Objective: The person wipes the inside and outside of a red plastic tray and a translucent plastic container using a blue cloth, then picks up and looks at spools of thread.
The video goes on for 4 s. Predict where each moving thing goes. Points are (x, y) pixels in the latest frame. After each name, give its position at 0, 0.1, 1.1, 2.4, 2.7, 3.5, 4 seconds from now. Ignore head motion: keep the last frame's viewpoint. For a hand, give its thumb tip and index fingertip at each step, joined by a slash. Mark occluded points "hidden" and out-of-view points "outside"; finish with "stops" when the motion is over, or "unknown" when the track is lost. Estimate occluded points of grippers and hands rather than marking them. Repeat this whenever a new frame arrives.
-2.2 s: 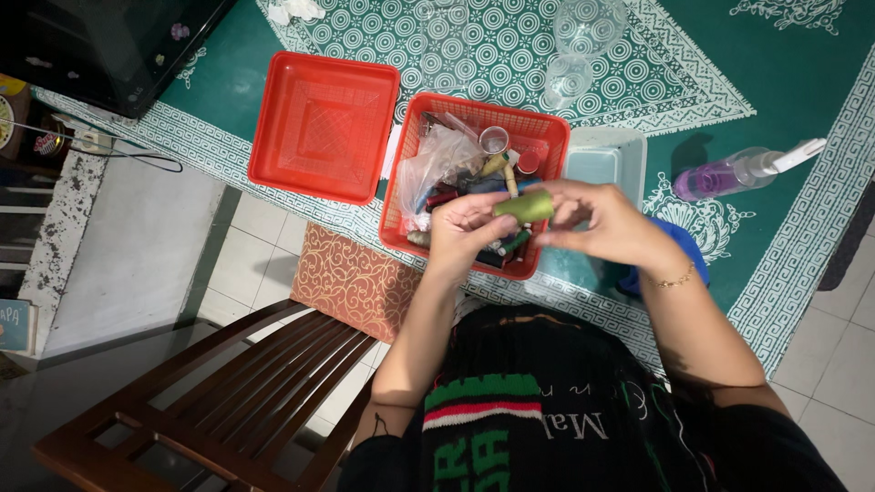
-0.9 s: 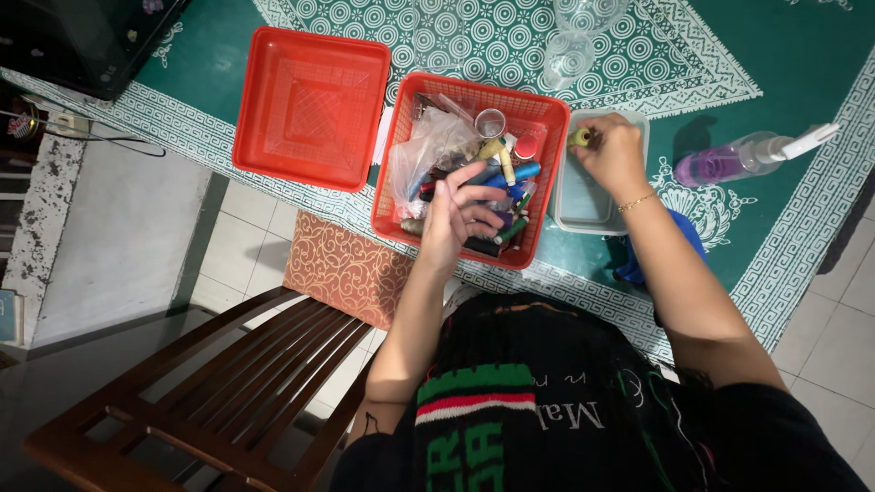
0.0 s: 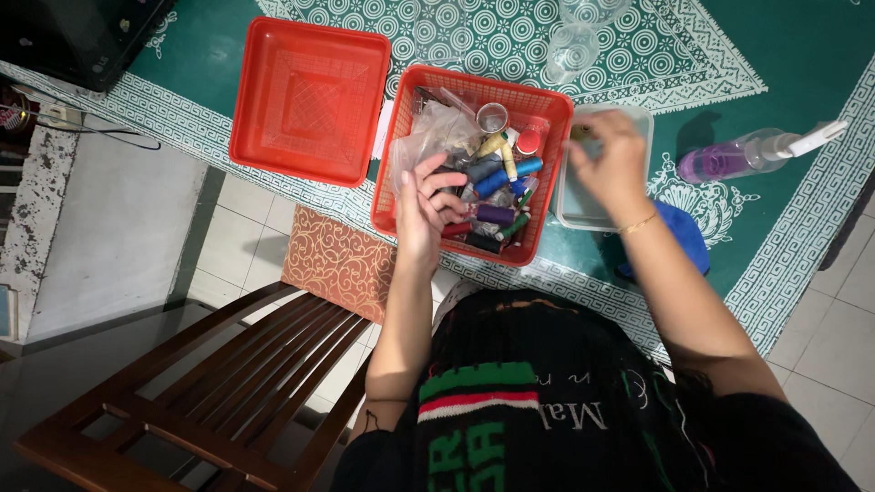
purple thread spool: (494, 215) (494, 214) (546, 164) (478, 113) (513, 128) (688, 63) (570, 140)
left hand: (405, 170)/(443, 156) (413, 169)/(440, 155) (536, 181)/(532, 140) (464, 122)/(454, 77) (497, 142)/(488, 94) (481, 223)/(462, 165) (554, 177)/(540, 120)
right hand: (561, 150)/(571, 125) (506, 205)/(508, 185) (568, 161)/(544, 140) (565, 184)/(559, 151) (555, 169)/(569, 88) (715, 86)/(677, 41) (573, 157)/(559, 122)

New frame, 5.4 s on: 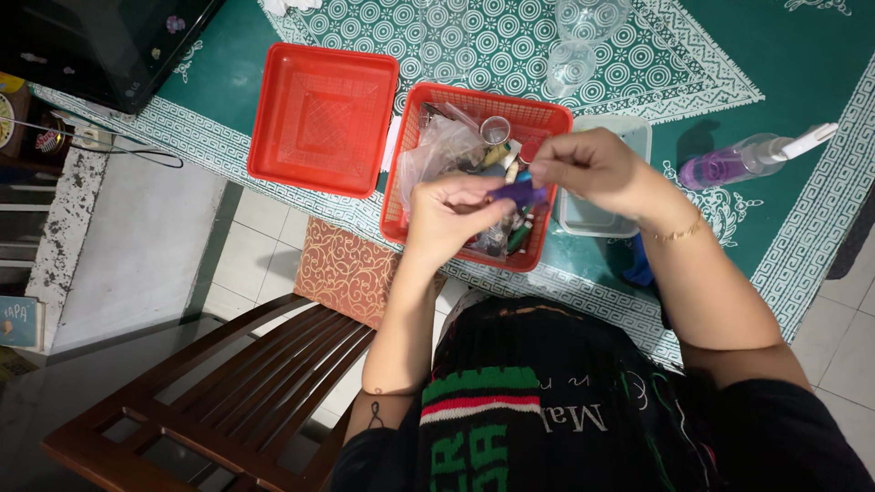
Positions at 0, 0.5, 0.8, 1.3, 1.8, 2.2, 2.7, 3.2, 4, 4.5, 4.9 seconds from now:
purple thread spool: (517, 195) (469, 170) (388, 161) (274, 160) (413, 157) (497, 167) (507, 183) (531, 218) (507, 196) (498, 182) (508, 203)
left hand: (506, 207)/(502, 181) (440, 183)/(440, 160) (356, 189)/(364, 166) (245, 202)/(279, 144) (391, 188)/(372, 153) (476, 184)/(469, 156) (503, 196)/(493, 170) (511, 228)/(511, 202) (503, 212)/(495, 189) (490, 204)/(492, 165) (501, 219)/(514, 193)
right hand: (540, 170)/(538, 184) (535, 190)/(532, 205) (533, 184)/(527, 199) (518, 181)/(514, 196) (531, 148)/(518, 131) (550, 155)/(538, 197) (518, 176)/(527, 185) (537, 180)/(536, 193) (528, 190)/(533, 196) (500, 210)/(512, 209) (532, 200)/(535, 213)

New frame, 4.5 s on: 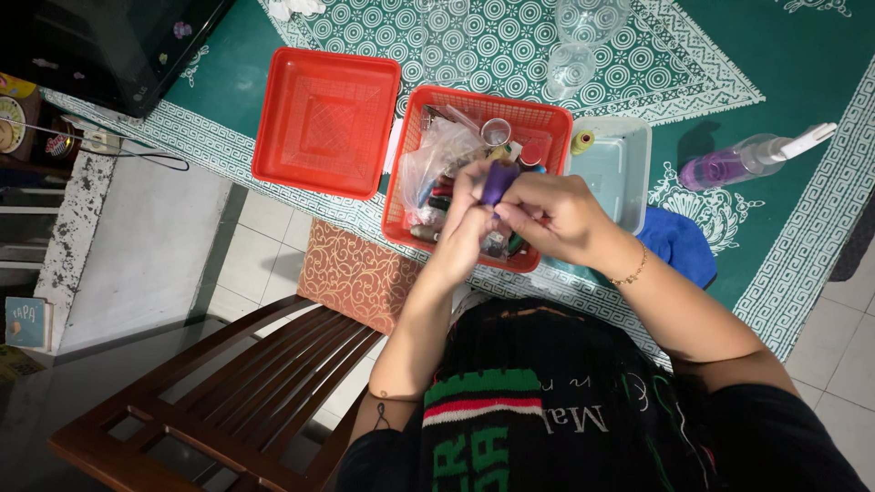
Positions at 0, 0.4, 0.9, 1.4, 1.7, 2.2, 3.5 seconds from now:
purple thread spool: (498, 184) (508, 205) (500, 189) (504, 195) (517, 209) (505, 214) (481, 209)
left hand: (490, 206)/(491, 167) (500, 221)/(514, 195) (503, 204)/(494, 164) (507, 201)/(512, 185) (512, 207)/(521, 210) (497, 201)/(528, 231) (514, 207)/(504, 213)
right hand: (499, 212)/(511, 211) (532, 202)/(535, 214) (521, 209)/(523, 204) (526, 214)/(528, 211) (546, 222)/(546, 214) (558, 216)/(540, 215) (573, 230)/(582, 224)

